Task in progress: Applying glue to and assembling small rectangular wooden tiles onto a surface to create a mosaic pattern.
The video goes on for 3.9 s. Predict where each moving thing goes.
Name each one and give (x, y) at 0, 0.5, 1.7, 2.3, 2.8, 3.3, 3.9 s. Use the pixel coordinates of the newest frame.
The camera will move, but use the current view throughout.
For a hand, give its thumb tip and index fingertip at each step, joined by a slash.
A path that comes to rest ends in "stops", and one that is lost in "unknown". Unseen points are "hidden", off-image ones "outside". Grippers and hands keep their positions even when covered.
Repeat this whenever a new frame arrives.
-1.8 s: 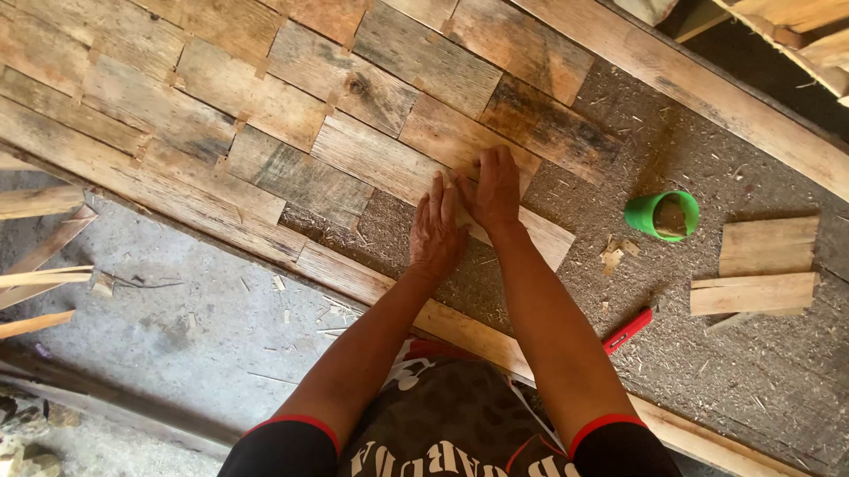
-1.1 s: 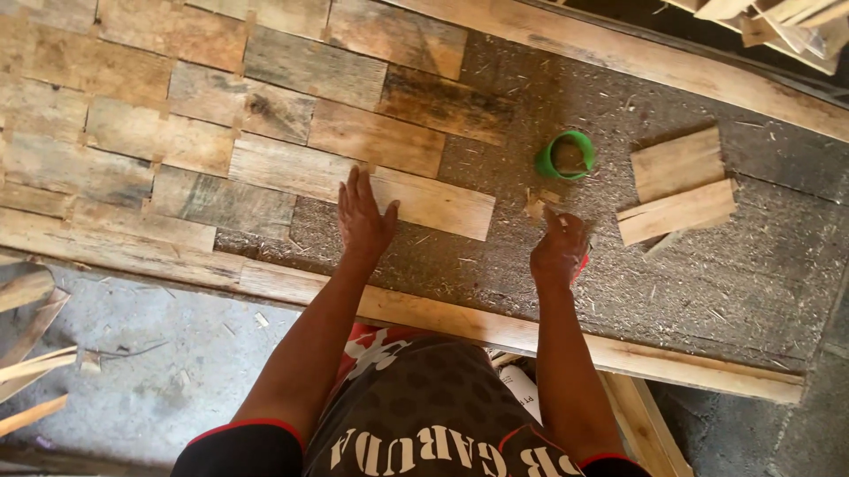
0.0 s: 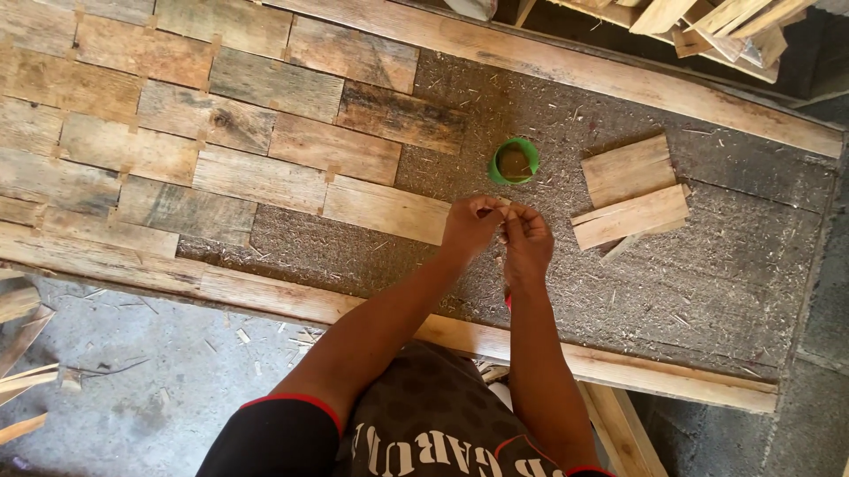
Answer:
small brown tape strip: (504, 209) (511, 187) (515, 166) (506, 169) (500, 165) (497, 169) (404, 193)
left hand: (504, 210)/(505, 211) (502, 183)/(498, 184) (502, 150)/(469, 152) (495, 169)/(486, 153) (490, 166)/(476, 147) (489, 172)/(472, 154) (408, 193)/(392, 181)
right hand: (509, 212)/(509, 207) (520, 189)/(520, 186) (528, 172)/(545, 166) (518, 167)/(531, 153) (520, 159)/(534, 145) (521, 162)/(531, 155) (422, 188)/(426, 189)

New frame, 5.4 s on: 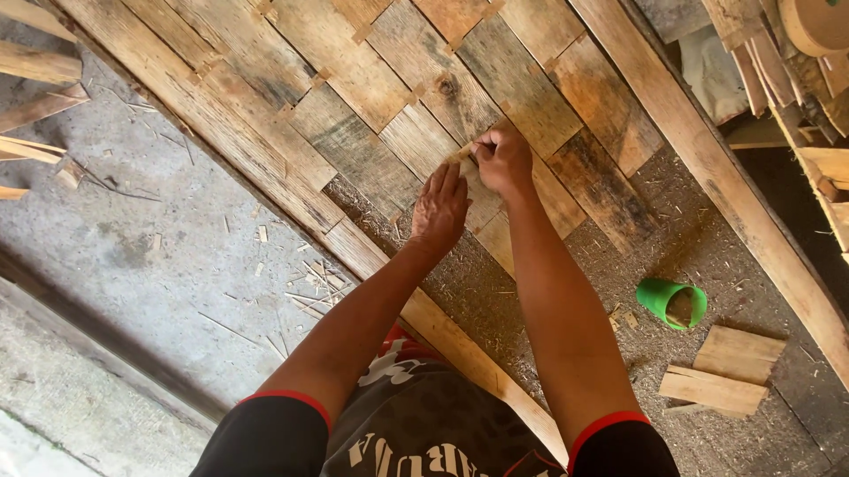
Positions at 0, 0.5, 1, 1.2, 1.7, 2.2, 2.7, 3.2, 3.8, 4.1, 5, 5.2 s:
small brown tape strip: (460, 154) (461, 155) (460, 157) (462, 153) (458, 154) (459, 152) (472, 133) stops
small brown tape strip: hidden hidden hidden hidden hidden hidden hidden (616, 341) (616, 341) (604, 346) (655, 319) (664, 306)
left hand: (469, 200)/(460, 175) (463, 197)/(468, 166) (469, 203)/(468, 165) (469, 206)/(467, 168) (468, 203)/(464, 167) (438, 195)/(454, 164) (436, 197)/(451, 163) (469, 258)/(472, 242) (492, 312)/(499, 299) (540, 341)/(545, 326) (649, 307)/(646, 303) (654, 295)/(641, 286)
right hand: (475, 147)/(476, 149) (475, 148)/(476, 150) (471, 148)/(482, 149) (479, 139)/(490, 143) (464, 139)/(490, 141) (457, 143)/(491, 142) (499, 156)/(506, 150) (554, 329)/(557, 327) (584, 350)/(597, 339) (599, 345)/(601, 342) (646, 314)/(646, 313) (657, 303)/(659, 303)

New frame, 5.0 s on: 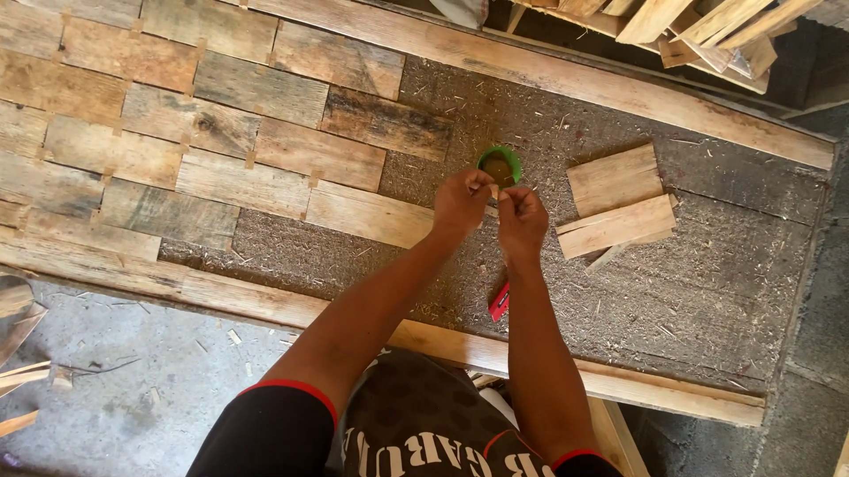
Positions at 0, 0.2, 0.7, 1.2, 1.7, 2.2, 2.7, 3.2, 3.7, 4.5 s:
small brown tape strip: (494, 191) (496, 175) (501, 178) (499, 174) (491, 174) (486, 178) (438, 188) (312, 204) (218, 202) (197, 193)
left hand: (491, 186)/(489, 184) (492, 173)/(482, 174) (495, 165)/(455, 163) (492, 167)/(476, 152) (477, 173)/(462, 157) (477, 179)/(462, 163) (438, 187)/(420, 172) (313, 205)/(296, 200) (220, 206)/(210, 209) (251, 209)/(225, 204)
right hand: (503, 193)/(503, 193) (503, 178)/(507, 177) (508, 177)/(526, 173) (512, 175)/(527, 163) (515, 168)/(530, 149) (499, 168)/(516, 162) (446, 181)/(456, 175) (322, 195)/(328, 198) (228, 192)/(235, 194) (202, 184)/(213, 183)

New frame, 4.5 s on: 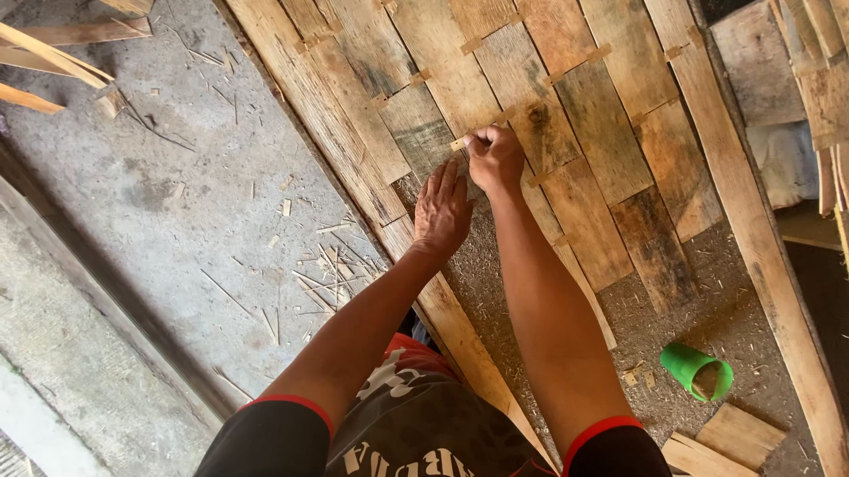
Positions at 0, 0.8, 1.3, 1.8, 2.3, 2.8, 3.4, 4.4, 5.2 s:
small brown tape strip: (649, 379) (649, 379) (649, 379) (649, 379) (649, 379) (649, 379) (649, 379) (649, 379) (625, 413)
left hand: (474, 199)/(458, 168) (465, 194)/(459, 163) (464, 197)/(458, 158) (450, 193)/(456, 150) (450, 200)/(456, 161) (445, 199)/(459, 164) (458, 202)/(452, 171) (465, 338)/(473, 325) (466, 372)/(474, 361)
right hand: (467, 138)/(472, 144) (472, 135)/(477, 139) (464, 138)/(481, 144) (462, 141)/(480, 144) (463, 142)/(480, 145) (458, 141)/(482, 144) (487, 137)/(489, 141) (547, 411)/(556, 407) (581, 393)/(591, 391)

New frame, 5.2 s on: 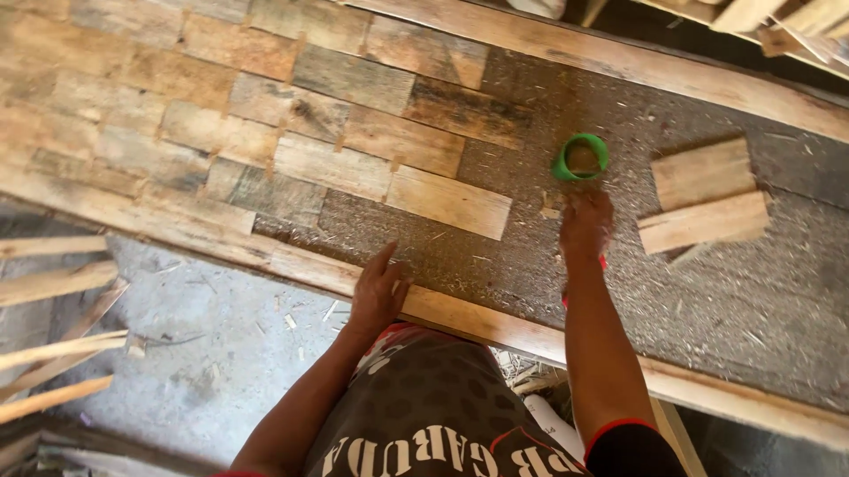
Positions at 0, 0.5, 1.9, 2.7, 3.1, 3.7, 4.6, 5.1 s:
small brown tape strip: (525, 177) (565, 203) (544, 131) (552, 125) (558, 117) (556, 122) (513, 109) (391, 87)
left hand: (408, 279)/(402, 265) (479, 261)/(472, 244) (534, 136)/(537, 126) (546, 127)/(500, 125) (546, 122)/(521, 107) (540, 134)/(529, 111) (512, 121)/(493, 104) (396, 98)/(382, 91)
right hand: (567, 206)/(570, 196) (573, 203)/(575, 200) (553, 145)/(554, 147) (555, 135)/(575, 131) (569, 135)/(589, 125) (576, 133)/(589, 114) (532, 114)/(542, 108) (417, 92)/(421, 96)

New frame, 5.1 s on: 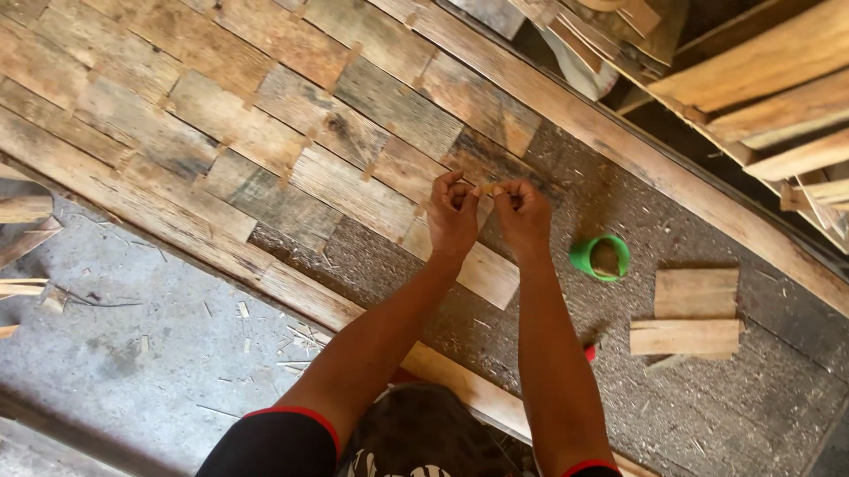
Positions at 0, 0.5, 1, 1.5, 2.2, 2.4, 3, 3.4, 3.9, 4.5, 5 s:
small brown tape strip: (488, 191) (410, 115) (408, 93) (409, 99) (405, 94) stops
left hand: (477, 188)/(463, 173) (406, 128)/(394, 118) (413, 142)/(406, 121) (421, 147)/(416, 116) (423, 148)/(416, 115) (415, 151)/(412, 115) (409, 146)/(406, 109) (392, 148)/(400, 105) (394, 213)/(388, 206) (404, 304)/(399, 296) (420, 350)/(418, 340)
right hand: (499, 188)/(499, 191) (424, 110)/(431, 109) (423, 95)/(428, 99) (429, 98)/(432, 100) (417, 82)/(435, 78) (418, 83)/(436, 78) (402, 88)/(428, 73) (401, 93)/(428, 74) (440, 155)/(440, 154) (520, 324)/(522, 317) (536, 311)/(543, 300)

